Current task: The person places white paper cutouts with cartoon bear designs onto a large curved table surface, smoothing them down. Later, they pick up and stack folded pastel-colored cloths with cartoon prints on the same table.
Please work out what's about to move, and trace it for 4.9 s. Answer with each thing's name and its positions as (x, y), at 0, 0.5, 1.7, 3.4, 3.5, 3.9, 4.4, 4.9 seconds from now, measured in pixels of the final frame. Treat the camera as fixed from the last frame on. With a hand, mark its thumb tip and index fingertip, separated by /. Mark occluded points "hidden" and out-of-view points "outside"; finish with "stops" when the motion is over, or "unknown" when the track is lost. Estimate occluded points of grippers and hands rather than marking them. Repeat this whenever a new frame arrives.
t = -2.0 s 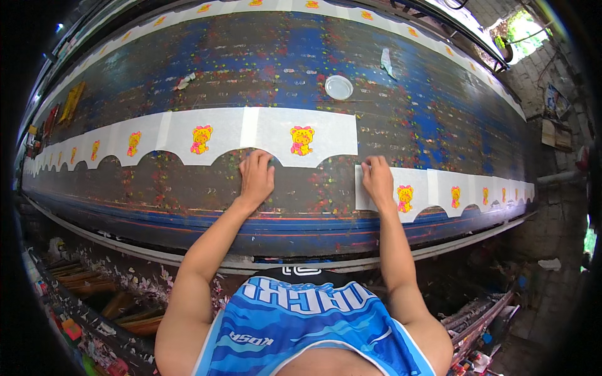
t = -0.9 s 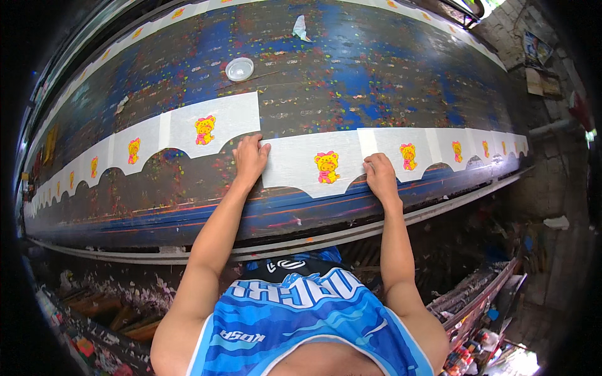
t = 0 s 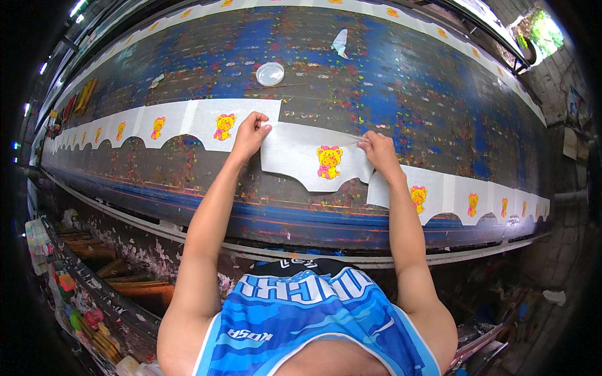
white cutout with bear print: (322, 158) (319, 132) stops
left hand: (270, 127)/(267, 122) (266, 102)/(261, 96) (351, 174)/(350, 169) (362, 140)/(362, 132) (366, 153)/(367, 145) (380, 203)/(383, 195) (385, 206)/(388, 199) (433, 179)/(433, 173)
right hand: (361, 145)/(364, 141) (371, 117)/(373, 109) (411, 214)/(413, 211) (439, 159)/(440, 154) (438, 167)/(439, 161) (426, 215)/(428, 211) (432, 222)/(434, 217) (477, 213)/(479, 210)

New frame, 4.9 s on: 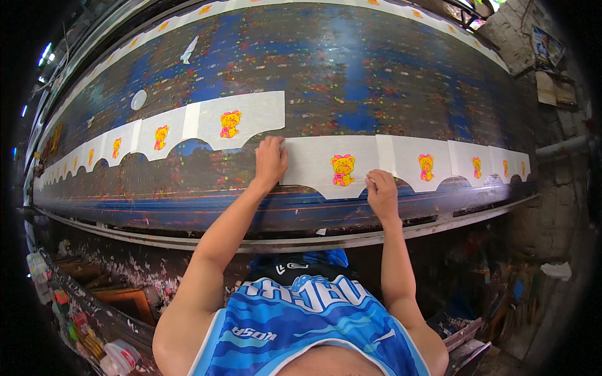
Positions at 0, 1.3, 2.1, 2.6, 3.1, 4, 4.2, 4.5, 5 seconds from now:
white cutout with bear print: (338, 166) (328, 126) (324, 116) stops
white cutout with bear print: (424, 164) (424, 164) (424, 164) (424, 164) (421, 163) (426, 159) (414, 139) (403, 117) (408, 118)
left hand: (284, 150)/(281, 142) (267, 104)/(261, 97) (303, 171)/(301, 159) (335, 186)/(336, 175) (368, 150)/(366, 145) (376, 136)/(373, 135) (360, 111)/(351, 102) (348, 92)/(337, 82) (369, 146)/(367, 141)
right hand: (369, 181)/(369, 176) (364, 106)/(367, 104) (370, 181)/(372, 174) (380, 194)/(383, 187) (436, 172)/(438, 164) (437, 143)/(438, 139) (435, 125)/(435, 122) (429, 104)/(428, 101) (444, 146)/(443, 139)

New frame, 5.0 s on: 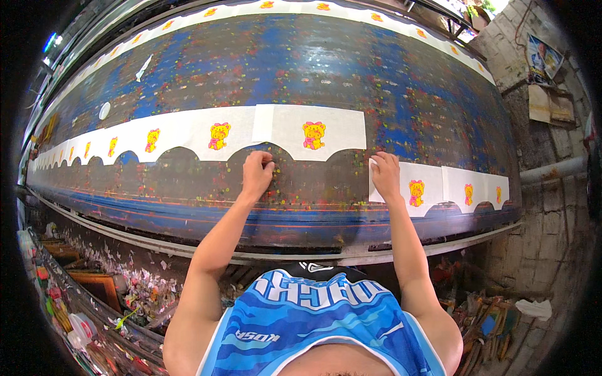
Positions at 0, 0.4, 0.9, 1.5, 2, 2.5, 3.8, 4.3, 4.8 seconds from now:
white cutout with bear print: (413, 190) (413, 190) (413, 190) (410, 190) (417, 190) (399, 138) stops
white cutout with bear print: (468, 193) (468, 193) (468, 193) (468, 193) (468, 193) (468, 193) (468, 193) (467, 192) (461, 179)
left hand: (272, 164)/(268, 158) (303, 181)/(302, 177) (352, 167)/(353, 161) (356, 163)/(356, 161) (363, 166)/(362, 164) (343, 110)/(337, 98) (422, 175)/(421, 169) (434, 176)/(434, 173) (423, 150)/(420, 143)
right hand: (374, 165)/(373, 157) (388, 185)/(389, 178) (430, 181)/(430, 176) (427, 175)/(429, 167) (431, 170)/(432, 165) (427, 127)/(424, 123) (472, 182)/(473, 176) (471, 177)/(471, 170) (470, 165)/(470, 163)

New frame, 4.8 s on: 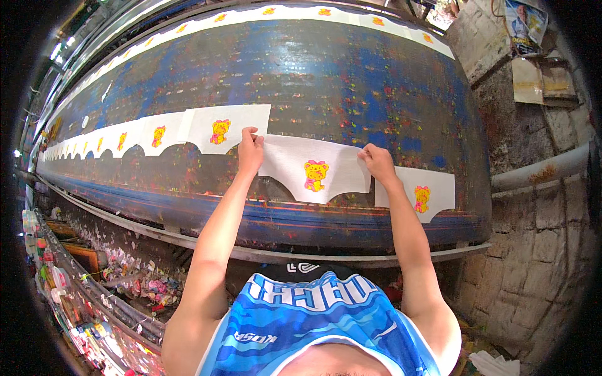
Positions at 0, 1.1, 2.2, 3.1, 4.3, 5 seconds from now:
white cutout with bear print: (314, 171) (309, 134) stops
white cutout with bear print: (420, 196) (420, 196) (425, 197) (398, 145) (405, 146) (405, 146)
left hand: (260, 137)/(255, 130) (307, 180)/(308, 173) (390, 192)/(394, 190) (347, 116)/(339, 108) (433, 239)/(437, 235) (480, 234)/(482, 232)
right hand: (364, 154)/(366, 152) (368, 204)/(372, 194) (439, 183)/(442, 172) (430, 134)/(429, 129) (476, 243)/(479, 239) (499, 253)/(501, 250)

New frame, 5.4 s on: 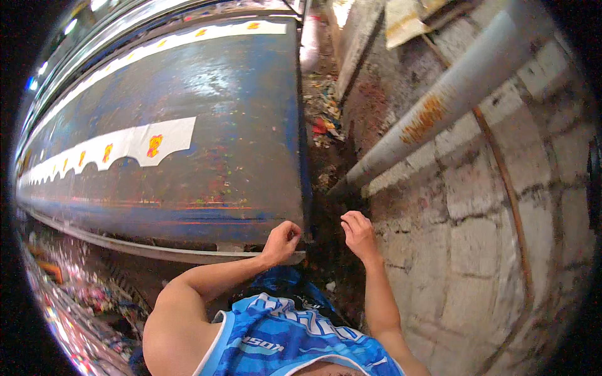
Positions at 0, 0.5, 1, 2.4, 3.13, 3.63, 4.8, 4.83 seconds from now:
left hand: (297, 235)/(296, 231) (294, 233)/(287, 231) (279, 215)/(276, 216) (276, 176)/(272, 184) (273, 86)/(267, 85) (291, 46)/(287, 47) (292, 17)/(285, 20) (292, 17)/(284, 20)
right hand: (343, 223)/(343, 218) (293, 185)/(289, 181) (246, 175)/(241, 175) (254, 123)/(250, 120) (295, 56)/(292, 53) (318, 27)/(317, 26) (295, 11)/(292, 10) (293, 10)/(290, 9)

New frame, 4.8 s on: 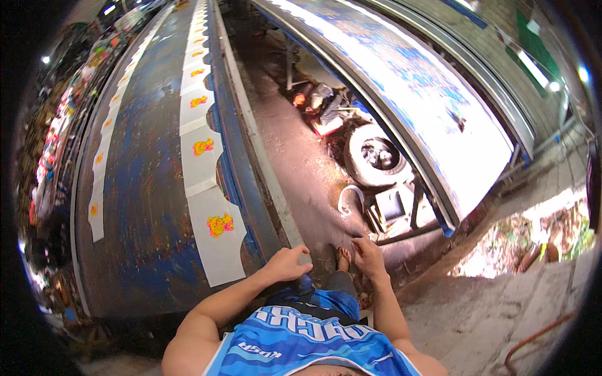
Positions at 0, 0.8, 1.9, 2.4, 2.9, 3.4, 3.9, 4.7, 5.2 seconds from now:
white cutout with bear print: (216, 228) (216, 228) (217, 230) (193, 240) (175, 250) stops
white cutout with bear print: (200, 149) (200, 149) (200, 149) (200, 149) (200, 149) (200, 149) (202, 157) (166, 177) (169, 182)
left hand: (311, 266)/(306, 251) (309, 246)/(289, 245) (229, 273)/(229, 275) (197, 294)/(196, 297) (176, 305)/(175, 313) (191, 237)/(188, 240) (200, 211)/(199, 212) (154, 227)/(152, 228) (183, 188)/(178, 188)
right hand: (355, 247)/(355, 241) (355, 190)/(352, 189) (213, 204)/(207, 205) (175, 211)/(172, 212) (158, 212)/(151, 216) (176, 162)/(171, 164) (190, 151)/(181, 155) (153, 159)/(149, 161) (170, 130)/(166, 132)

